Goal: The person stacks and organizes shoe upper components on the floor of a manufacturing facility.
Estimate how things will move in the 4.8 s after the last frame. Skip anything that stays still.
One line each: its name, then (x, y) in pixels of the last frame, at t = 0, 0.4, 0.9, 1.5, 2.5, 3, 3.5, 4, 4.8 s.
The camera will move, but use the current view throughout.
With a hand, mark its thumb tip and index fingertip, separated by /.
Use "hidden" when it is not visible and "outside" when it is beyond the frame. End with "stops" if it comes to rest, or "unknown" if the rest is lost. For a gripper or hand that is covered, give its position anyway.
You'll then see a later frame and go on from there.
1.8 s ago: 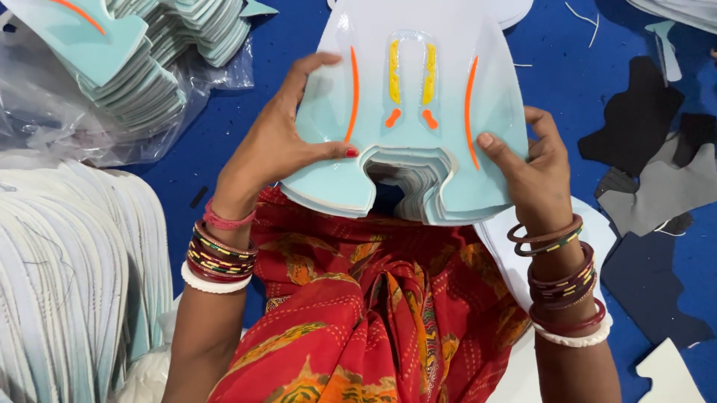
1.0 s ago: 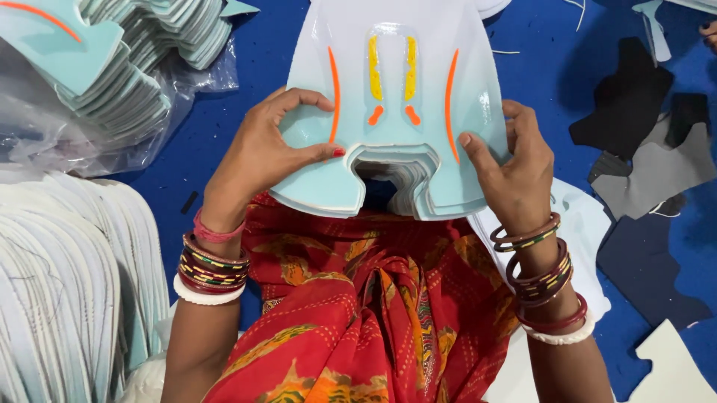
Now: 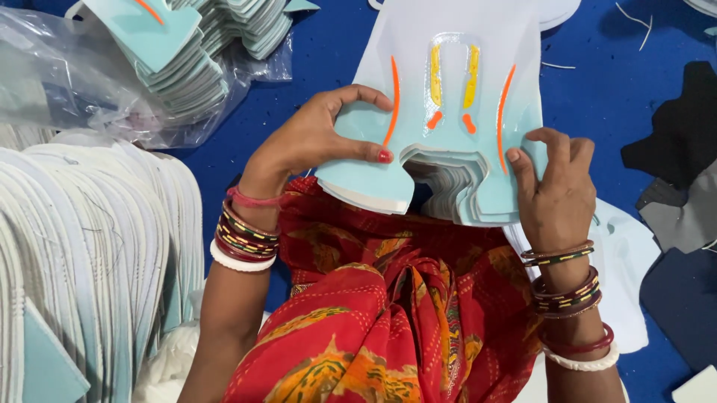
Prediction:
printed white and mint shoe upper: (451, 97) (452, 98) (449, 97) (447, 87) (441, 88) (435, 83) (445, 93) (446, 100) (449, 108)
left hand: (388, 166)/(388, 113) (385, 177)/(388, 115) (386, 175)/(382, 118) (443, 148)/(446, 84) (475, 196)/(489, 109) (477, 200)/(476, 129) (464, 183)/(478, 119) (437, 97)/(427, 23) (446, 90)/(412, 5)
right hand: (511, 151)/(536, 134) (510, 149)/(534, 134) (509, 149)/(533, 131) (447, 155)/(462, 91) (485, 10)/outside (447, 117)/(454, 39) (493, 65)/outside (474, 86)/(506, 36) (437, 45)/outside

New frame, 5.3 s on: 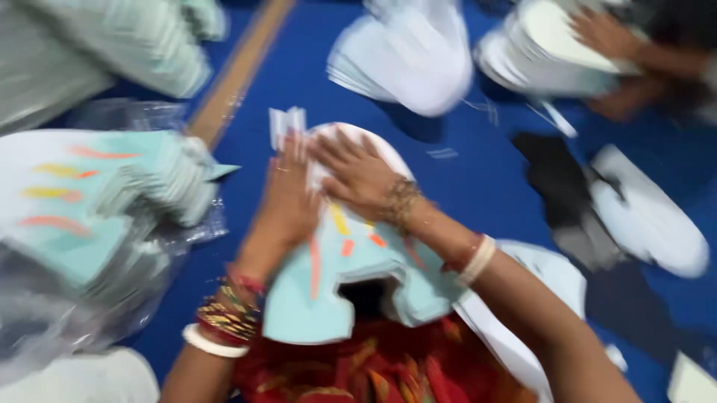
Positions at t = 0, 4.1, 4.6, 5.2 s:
printed white and mint shoe upper: (353, 229) (303, 212) stops
printed white and mint shoe upper: (648, 213) outside outside (691, 250)
right hand: (326, 171)/(316, 134) outside outside outside

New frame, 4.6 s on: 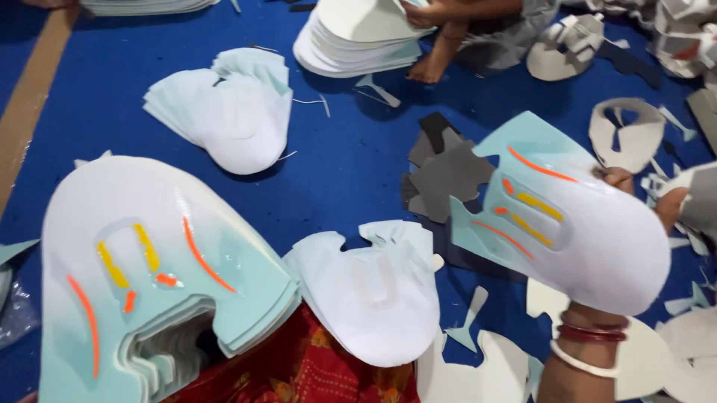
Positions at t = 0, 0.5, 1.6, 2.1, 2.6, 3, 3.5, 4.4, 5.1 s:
printed white and mint shoe upper: (555, 218) (513, 190) (412, 197) stops
bunch of thin pale shoe uppers: (370, 289) (370, 289) (370, 289) (380, 321) (363, 302) (358, 302) (370, 306) (363, 305) (391, 309)
cream foam lining piece: (633, 353) (633, 353) (633, 353) (633, 353) (633, 353) (633, 353) (633, 353) (369, 196) (158, 261)
right hand: (607, 198)/(624, 187) (521, 152)/(529, 144) (372, 385)/(371, 313) (397, 402)/(372, 339) (352, 378)/(348, 346) (371, 348)/(370, 345) (476, 328)/(493, 312) (447, 202)/(456, 178) (208, 254)/(224, 213)

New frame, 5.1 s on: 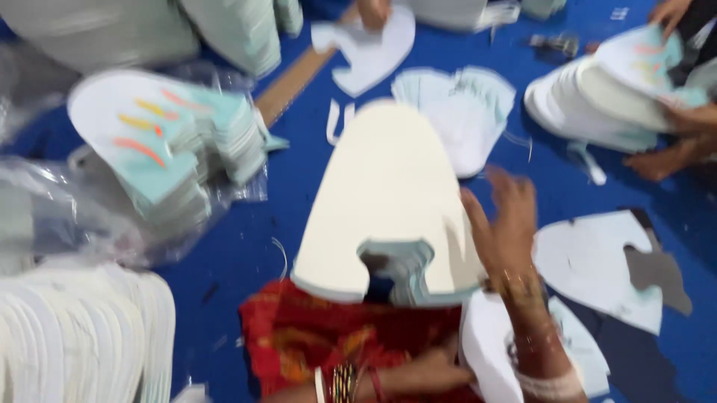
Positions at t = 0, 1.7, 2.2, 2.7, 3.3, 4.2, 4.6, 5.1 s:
bunch of thin pale shoe uppers: (527, 347) (575, 375) (537, 396) stops
printed white and mint shoe upper: hidden hidden hidden (632, 249) (413, 196) (401, 199) stops
left hand: (478, 372)/(476, 324) (475, 363)/(489, 349) (553, 334)/(568, 265) (506, 255)/(528, 219) (358, 218)/(351, 167) (358, 213)/(340, 173) stops

